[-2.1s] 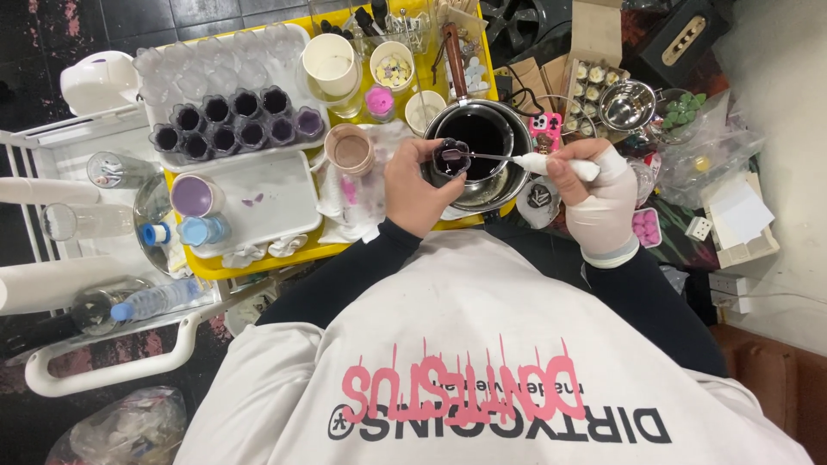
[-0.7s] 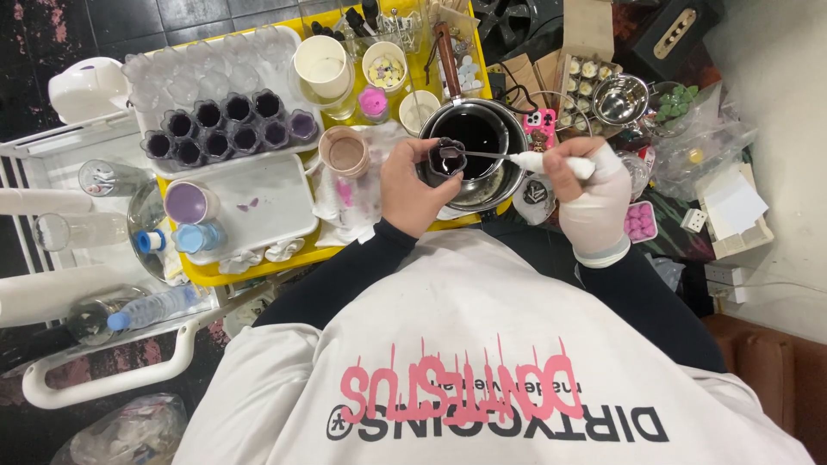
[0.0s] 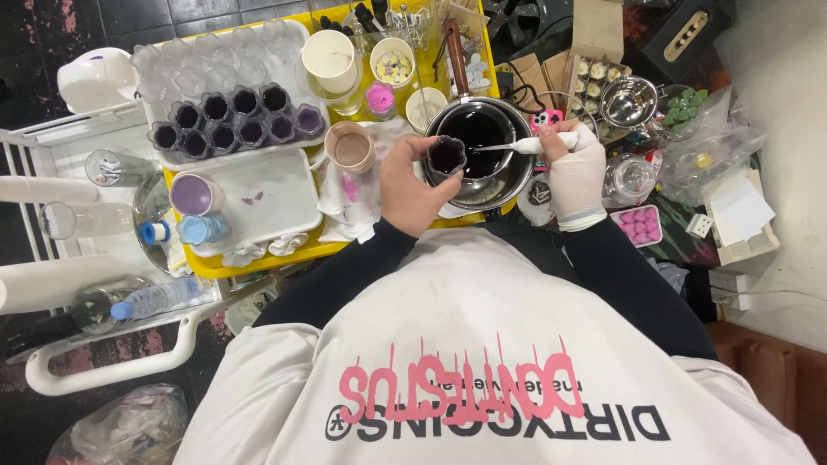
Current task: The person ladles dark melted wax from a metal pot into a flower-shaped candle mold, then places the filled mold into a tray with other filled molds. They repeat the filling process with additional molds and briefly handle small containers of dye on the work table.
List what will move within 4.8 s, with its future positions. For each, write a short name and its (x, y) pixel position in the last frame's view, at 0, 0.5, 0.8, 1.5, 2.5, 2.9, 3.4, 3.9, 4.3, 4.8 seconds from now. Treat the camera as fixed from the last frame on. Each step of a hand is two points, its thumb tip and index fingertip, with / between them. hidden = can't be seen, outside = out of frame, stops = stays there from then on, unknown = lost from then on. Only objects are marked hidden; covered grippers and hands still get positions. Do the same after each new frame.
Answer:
flower-shaped clear candle mold with dark wax: (446, 156) (444, 157) (448, 156) (435, 140) (460, 144) (456, 112) (441, 121) (430, 146) (438, 146) (448, 144)
long metal spoon with white wrapped handle: (522, 146) (547, 135) (522, 162) (517, 142) (533, 146) (613, 101) (515, 130) (518, 134) (540, 123) (551, 121)
left hand: (455, 172)/(433, 143) (454, 171)/(431, 144) (459, 172)/(436, 142) (443, 161)/(420, 123) (467, 165)/(448, 128) (462, 140)/(449, 88) (446, 149)/(436, 98) (437, 164)/(416, 132) (446, 163)/(428, 132) (457, 163)/(437, 128)
right hand: (544, 127)/(543, 134) (597, 122)/(595, 128) (551, 164)/(557, 160) (535, 125)/(538, 128) (568, 150)/(574, 146) (673, 102)/(674, 105) (534, 120)/(537, 122) (548, 117)/(546, 122) (585, 106)/(583, 112) (592, 116)/(592, 122)

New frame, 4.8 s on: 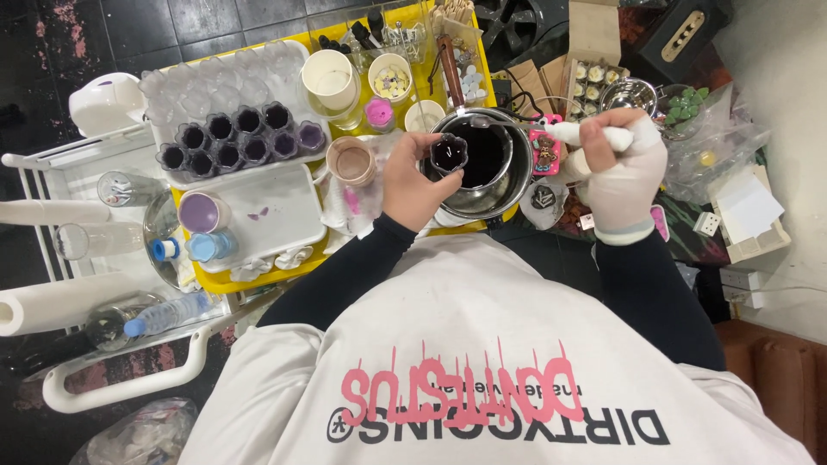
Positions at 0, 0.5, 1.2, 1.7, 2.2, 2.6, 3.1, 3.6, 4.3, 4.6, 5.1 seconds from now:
long metal spoon with white wrapped handle: (549, 130) (518, 149) (522, 155) (520, 142) (526, 140) (541, 139) (537, 139) (525, 143) (535, 152) (537, 144) (533, 141)
right hand: (590, 126)/(590, 131) (538, 130)/(539, 135) (562, 149)/(565, 149) (542, 130)/(546, 134) (566, 121)/(564, 127) (589, 122)/(588, 127) (568, 131)/(570, 133) (561, 125)/(558, 130) (574, 152)/(575, 152) (563, 133)/(566, 135) (570, 123)/(568, 130)

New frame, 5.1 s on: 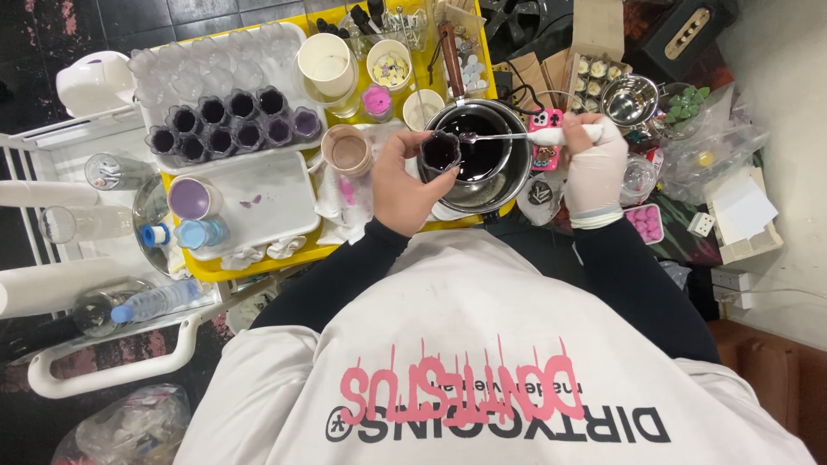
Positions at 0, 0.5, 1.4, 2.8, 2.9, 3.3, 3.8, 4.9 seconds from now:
flower-shaped clear candle mold with dark wax: (441, 152) (458, 149) (453, 157) (297, 139) (296, 133) (247, 103) (244, 65) (278, 71)
long metal spoon with white wrapped handle: (531, 136) (539, 139) (542, 147) (559, 168) (556, 165) (556, 172) (543, 175) (529, 168)
left hand: (451, 171)/(427, 138) (468, 169)/(446, 132) (461, 178)/(440, 141) (315, 158)/(287, 123) (313, 153)/(284, 119) (264, 123)/(233, 86) (251, 86)/(235, 44) (279, 93)/(281, 58)
right hand: (569, 118)/(567, 125) (583, 132)/(586, 132) (588, 126)/(590, 132) (596, 154)/(602, 161) (594, 154)/(600, 163) (595, 160)/(600, 166) (581, 169)/(585, 175) (563, 170)/(563, 179)

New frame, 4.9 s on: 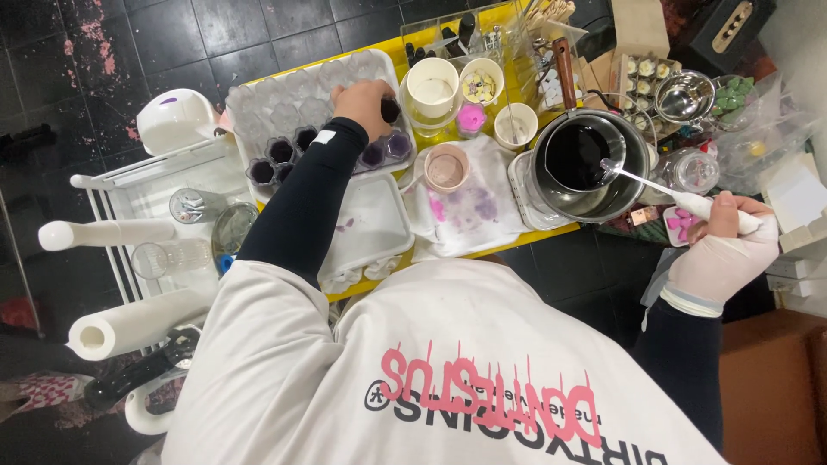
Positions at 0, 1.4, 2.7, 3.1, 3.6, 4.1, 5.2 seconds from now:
long metal spoon with white wrapped handle: (678, 196) (652, 181) (651, 193) (653, 192) (662, 191) (663, 192) (686, 244)
left hand: (387, 131)/(389, 98) (359, 135)/(367, 108) (369, 126)/(387, 110) (364, 123)/(390, 109) (359, 106)/(376, 79) (453, 202)/(460, 191) (525, 210)/(520, 197)
right hand: (724, 198)/(722, 206) (698, 172)/(700, 179) (696, 186)/(700, 192) (702, 186)/(704, 192) (708, 184)/(711, 189) (708, 183)/(713, 188) (691, 271)/(707, 271)

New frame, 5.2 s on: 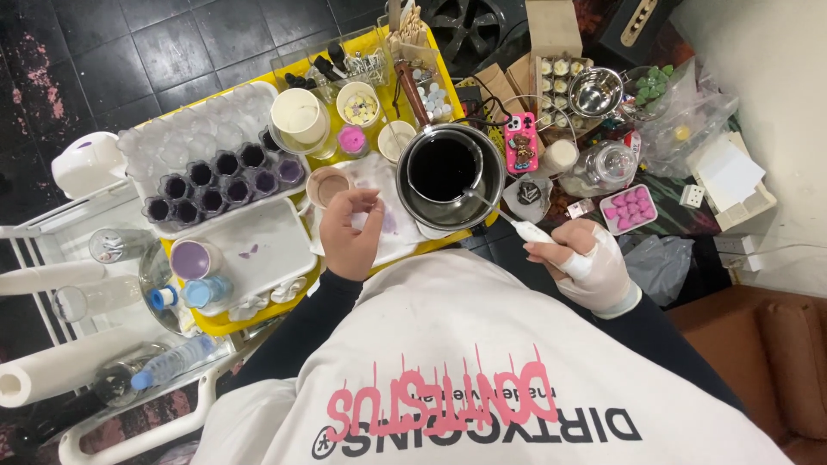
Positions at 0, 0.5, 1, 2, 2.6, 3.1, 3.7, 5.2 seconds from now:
long metal spoon with white wrapped handle: (519, 226) (533, 218) (528, 217) (513, 192) (525, 200) (300, 243) (268, 237) (283, 246)
small mold with light blue wax: (205, 292) (205, 292) (205, 292) (205, 292) (205, 292) (205, 292) (205, 292) (207, 274)
left hand: (380, 206)/(374, 194) (383, 208)/(376, 196) (386, 224)/(378, 212) (359, 239)/(354, 228) (297, 252)/(294, 241) (168, 285)/(158, 279) (208, 292)/(171, 279) (236, 272)/(187, 276)
right hand: (530, 251)/(534, 250) (550, 244)/(552, 240) (547, 238)/(548, 228) (545, 195)/(541, 186) (552, 198)/(553, 198) (324, 253)/(324, 243) (281, 248)/(277, 234) (296, 258)/(292, 245)

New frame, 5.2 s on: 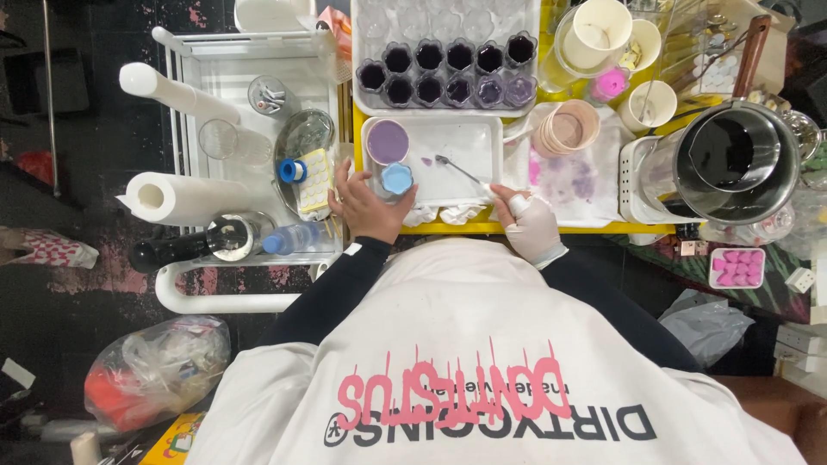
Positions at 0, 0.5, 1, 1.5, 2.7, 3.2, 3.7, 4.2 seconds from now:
long metal spoon with white wrapped handle: (485, 185) (480, 187) (486, 183) (495, 167) (482, 167) (481, 171) (479, 155) (475, 161)
small mold with light blue wax: (395, 181) (386, 178) (381, 177) stops
left hand: (414, 190)/(368, 174) (402, 191)/(368, 172) (397, 188)/(362, 171) (398, 189)/(356, 166) stops
right hand: (496, 202)/(493, 187) (495, 203)/(490, 190) (500, 197)/(498, 184) (505, 181)/(505, 169) (498, 180)/(495, 170) (499, 181)/(494, 173) (497, 167)/(492, 155) (494, 171)/(487, 160)

